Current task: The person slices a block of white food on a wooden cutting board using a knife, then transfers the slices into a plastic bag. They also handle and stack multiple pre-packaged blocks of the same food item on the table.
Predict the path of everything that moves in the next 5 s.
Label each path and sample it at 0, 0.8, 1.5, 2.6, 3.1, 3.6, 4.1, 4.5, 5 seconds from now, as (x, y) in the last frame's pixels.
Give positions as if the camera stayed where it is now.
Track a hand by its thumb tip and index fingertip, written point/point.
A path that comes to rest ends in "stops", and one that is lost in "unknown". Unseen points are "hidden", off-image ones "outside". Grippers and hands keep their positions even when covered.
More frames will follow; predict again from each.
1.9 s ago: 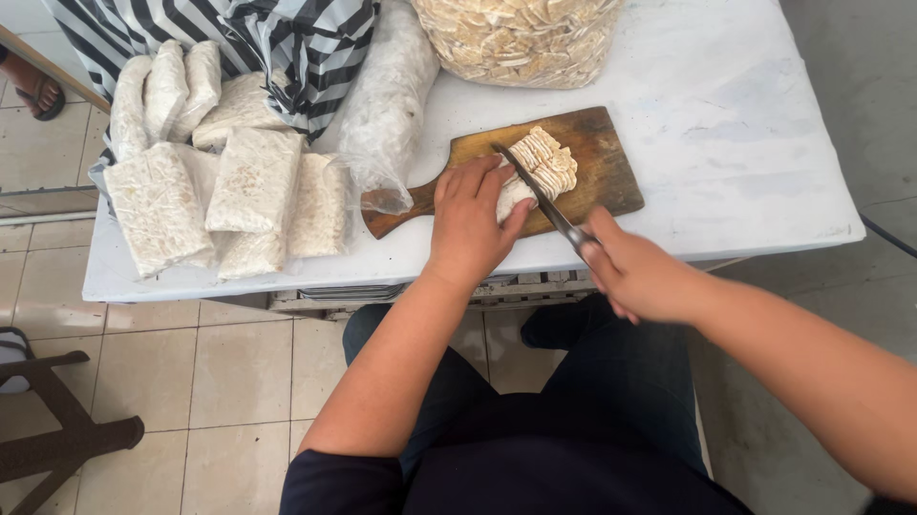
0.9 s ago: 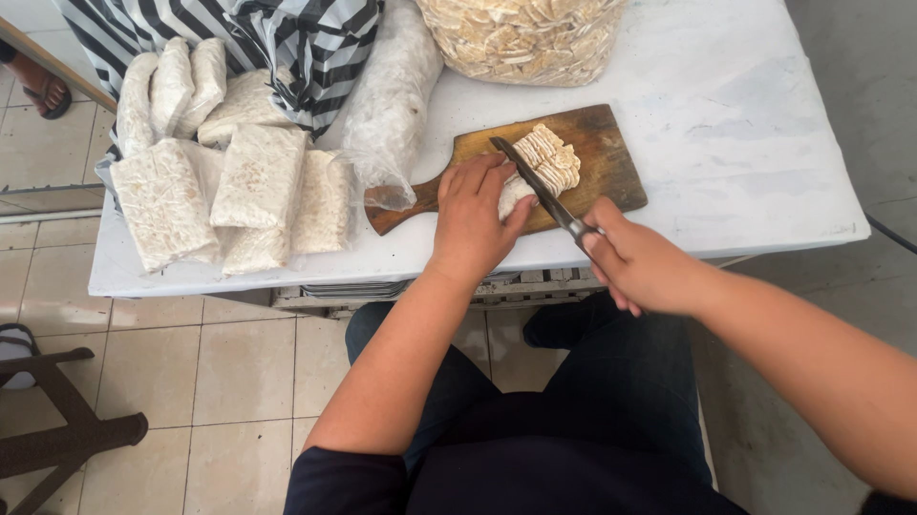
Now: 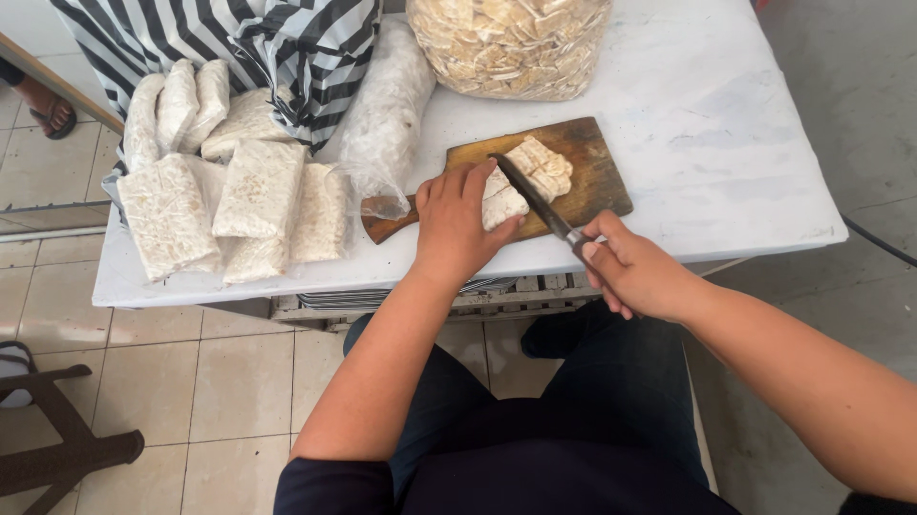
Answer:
kitchen knife with dark blade: (557, 223) (567, 215) (544, 201) (559, 215) (585, 250) (570, 219) (535, 197) (603, 264) (561, 220)
left hand: (518, 222)/(492, 161) (526, 209)/(510, 167) stops
right hand: (586, 248)/(584, 246) (595, 248)/(597, 244) (570, 232)/(572, 229) (584, 248)/(591, 246) (617, 284)/(619, 289) (600, 257)/(607, 255) (560, 226)/(562, 221) (638, 298)/(638, 301) (587, 250)/(593, 249)

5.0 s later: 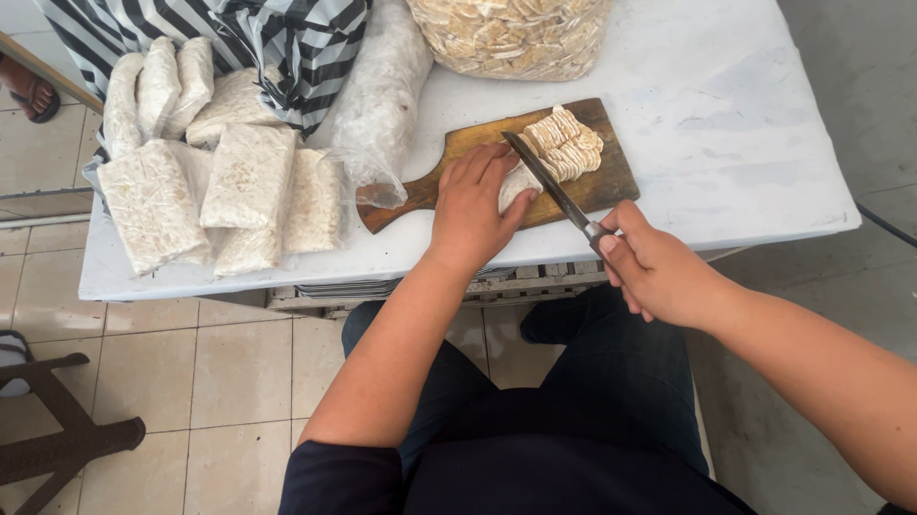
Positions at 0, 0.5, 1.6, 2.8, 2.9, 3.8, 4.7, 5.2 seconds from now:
kitchen knife with dark blade: (570, 210) (562, 211) (540, 183) (547, 193) (539, 184) (561, 213) (586, 231) (562, 214)
right hand: (597, 242)/(602, 241) (580, 232)/(588, 239) (565, 213)/(569, 215) (574, 223)/(579, 225) (565, 213)/(572, 218) (587, 247)/(593, 247) (613, 267)/(624, 271) (588, 247)/(595, 248)

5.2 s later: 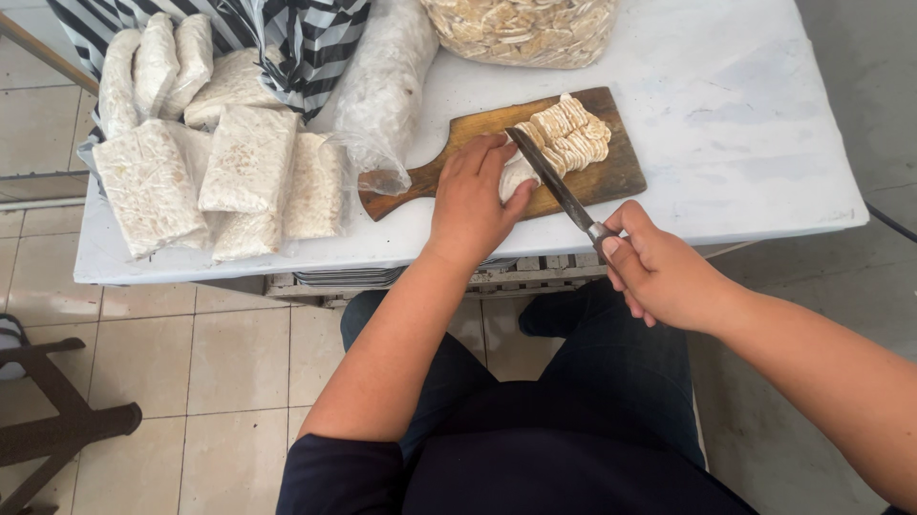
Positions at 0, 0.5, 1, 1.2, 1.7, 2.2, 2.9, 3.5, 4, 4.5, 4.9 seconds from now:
kitchen knife with dark blade: (575, 209) (548, 181) (622, 245) (583, 209) (544, 184) (620, 255) (543, 182) (608, 239) (558, 205) (593, 249) (584, 217)
right hand: (600, 243)/(607, 244) (571, 212)/(575, 212) (657, 276)/(654, 280) (613, 245)/(618, 245) (564, 212)/(571, 216) (654, 286)/(653, 289) (568, 212)/(573, 216) (641, 272)/(640, 274) (585, 235)/(589, 238) (622, 279)/(623, 284) (611, 252)/(613, 251)

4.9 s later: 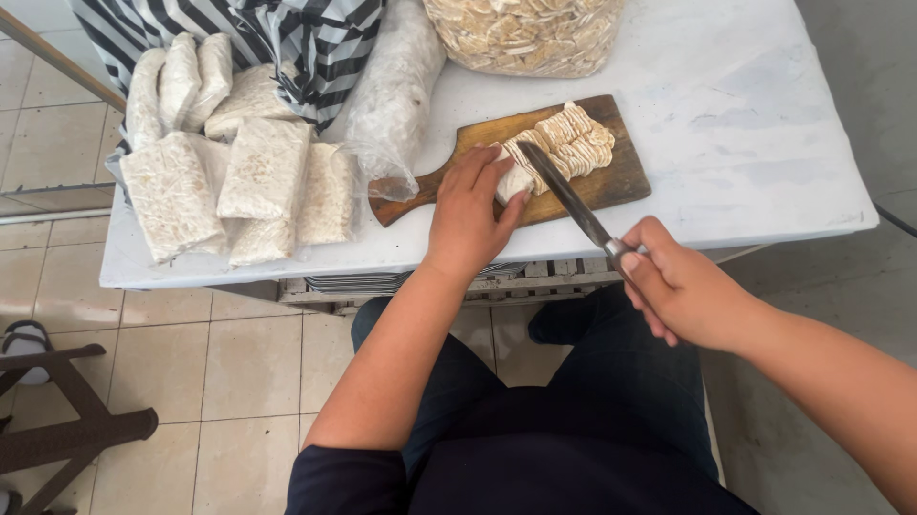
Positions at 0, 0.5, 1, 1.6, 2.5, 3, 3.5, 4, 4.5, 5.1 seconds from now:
kitchen knife with dark blade: (590, 225) (572, 219) (555, 206) (613, 261) (548, 205) (562, 217) (562, 206) (571, 211) (547, 194) (605, 235)
right hand: (618, 259)/(620, 258) (599, 249)/(607, 254) (577, 234)/(586, 237) (647, 290)/(647, 295) (569, 230)/(577, 237) (592, 245)/(594, 249) (593, 233)/(592, 232) (598, 247)/(602, 244) (569, 223)/(576, 225) (641, 269)/(642, 270)

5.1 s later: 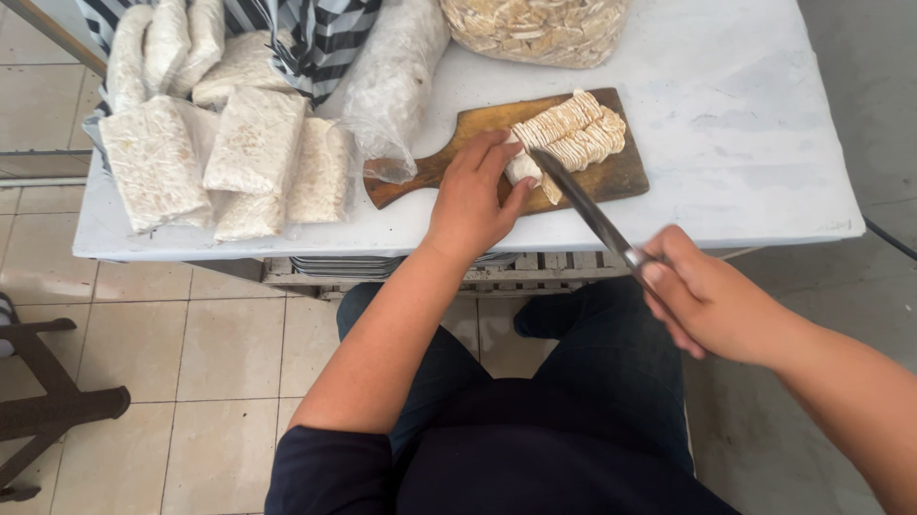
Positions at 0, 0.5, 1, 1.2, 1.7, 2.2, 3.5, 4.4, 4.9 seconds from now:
kitchen knife with dark blade: (608, 233) (568, 207) (583, 236) (616, 260) (570, 208) (545, 189) (537, 180) (558, 202) (554, 204)
right hand: (641, 269)/(641, 269) (593, 242)/(600, 243) (607, 267)/(613, 272) (650, 295)/(650, 301) (595, 243)/(603, 244) (561, 215)/(573, 218) (555, 215)/(561, 212) (578, 237)/(586, 234) (575, 234)/(581, 237)

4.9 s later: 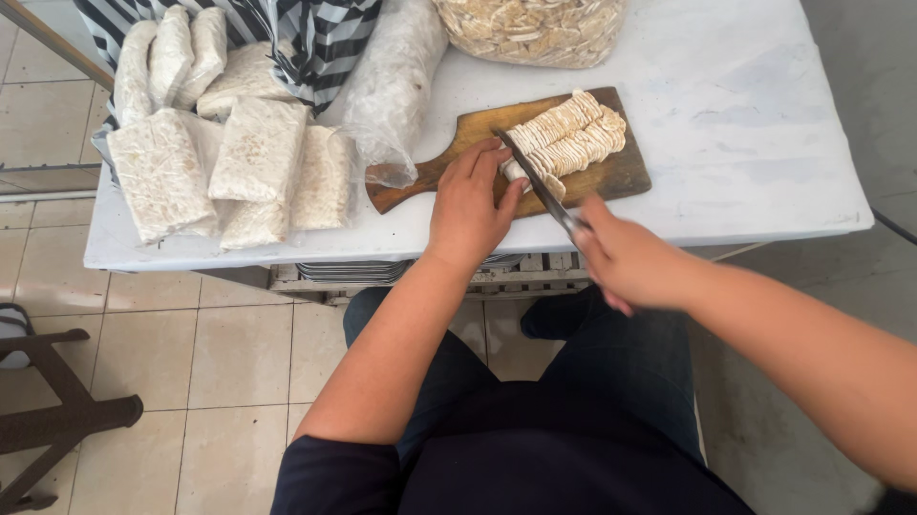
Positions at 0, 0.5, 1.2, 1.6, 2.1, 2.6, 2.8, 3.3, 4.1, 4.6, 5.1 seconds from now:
kitchen knife with dark blade: (555, 205) (589, 216) (543, 193) (573, 231) (572, 218) (541, 193) (545, 200) (551, 204) (618, 256) (556, 210) (533, 193)
right hand: (575, 234)/(582, 237) (628, 261)/(604, 207) (565, 226)/(544, 179) (604, 276)/(576, 223) (601, 255)/(573, 200) (561, 224)/(540, 177) (566, 230)/(545, 184) (581, 243)/(550, 187) (654, 298)/(620, 242) (582, 249)/(557, 195) (553, 224)/(533, 177)

